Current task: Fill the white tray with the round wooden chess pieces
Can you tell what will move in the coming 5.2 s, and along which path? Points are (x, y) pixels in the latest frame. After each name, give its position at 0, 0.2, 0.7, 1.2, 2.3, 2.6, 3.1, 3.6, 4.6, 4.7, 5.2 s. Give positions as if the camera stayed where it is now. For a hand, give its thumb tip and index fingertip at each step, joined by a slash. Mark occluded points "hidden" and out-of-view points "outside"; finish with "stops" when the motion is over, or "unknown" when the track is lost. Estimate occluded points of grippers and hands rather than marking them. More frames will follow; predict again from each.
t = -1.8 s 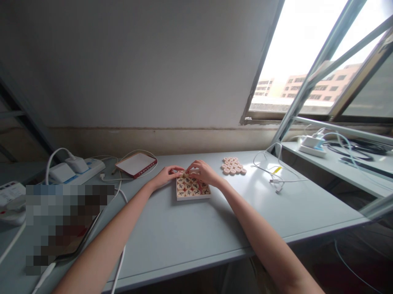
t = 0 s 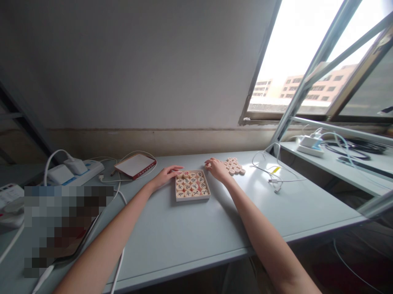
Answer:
round wooden chess piece: (208, 167) (201, 163) (193, 171) (195, 171) (193, 172) stops
round wooden chess piece: hidden hidden hidden hidden hidden hidden hidden (216, 167) (199, 171) stops
right hand: (207, 166)/(205, 163) (201, 166)/(198, 160) (195, 177)/(190, 170) (196, 177)/(192, 169) (195, 176)/(192, 171) (195, 176)/(192, 171) (221, 158)/(219, 154) (216, 165)/(217, 167) (201, 173)/(197, 168) stops

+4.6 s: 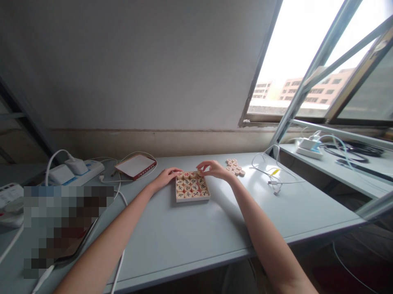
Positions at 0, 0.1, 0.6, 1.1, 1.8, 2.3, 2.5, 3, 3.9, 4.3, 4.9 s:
round wooden chess piece: hidden hidden hidden hidden (213, 173) (200, 166) (185, 172) (181, 177) stops
round wooden chess piece: hidden hidden hidden hidden hidden hidden (222, 174) (222, 174) hidden hidden (187, 177)
right hand: (202, 174)/(198, 169) (202, 175)/(198, 171) (202, 176)/(198, 172) (202, 176)/(198, 172) (210, 170)/(216, 169) (199, 167)/(200, 165) (186, 176)/(186, 172) (182, 183)/(179, 175) (192, 174)/(190, 168) unknown

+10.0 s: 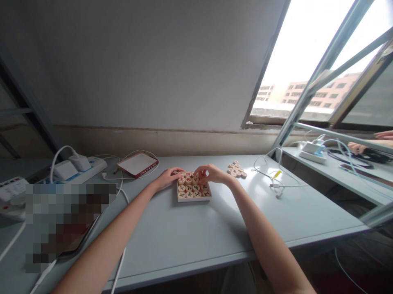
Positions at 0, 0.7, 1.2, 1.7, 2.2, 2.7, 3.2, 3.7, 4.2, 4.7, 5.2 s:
round wooden chess piece: hidden hidden hidden hidden hidden hidden hidden (223, 165) (215, 167) (210, 168) (204, 172)
right hand: (200, 183)/(195, 176) (199, 183)/(194, 176) (200, 179)/(194, 173) (201, 180)/(194, 174) (200, 181)/(194, 174) (200, 181)/(194, 174) (216, 166)/(216, 157) (223, 167)/(222, 163) (218, 169)/(212, 167) (211, 170)/(206, 165) (205, 173)/(202, 169)

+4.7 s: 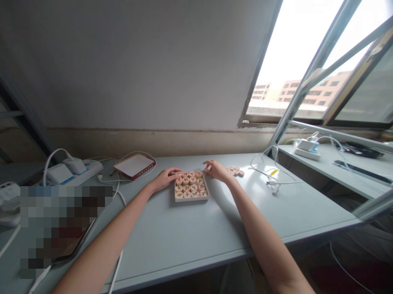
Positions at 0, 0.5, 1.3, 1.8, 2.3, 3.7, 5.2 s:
round wooden chess piece: (208, 167) (201, 171) (200, 178) stops
right hand: (208, 170)/(204, 165) (202, 172)/(199, 169) (201, 183)/(199, 178) (202, 183)/(198, 178) (202, 175)/(199, 171) (189, 175)/(186, 171) (184, 189)/(177, 184)

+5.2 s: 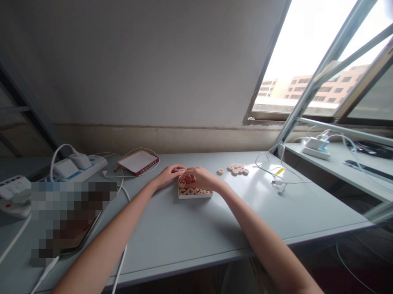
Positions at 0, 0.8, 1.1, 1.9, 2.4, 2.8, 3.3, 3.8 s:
round wooden chess piece: (220, 171) (216, 170) (206, 161) (191, 179) (190, 181) stops
bunch of round wooden chess pieces: (238, 169) (238, 169) (238, 169) (238, 169) (238, 169) (238, 169) (229, 170) (223, 174)
right hand: (187, 186)/(181, 181) (217, 169)/(215, 168) (206, 162)/(204, 159) (196, 184)/(190, 179) (196, 184)/(189, 179) (210, 164)/(207, 159) (223, 171)/(219, 167) (216, 176)/(214, 173)

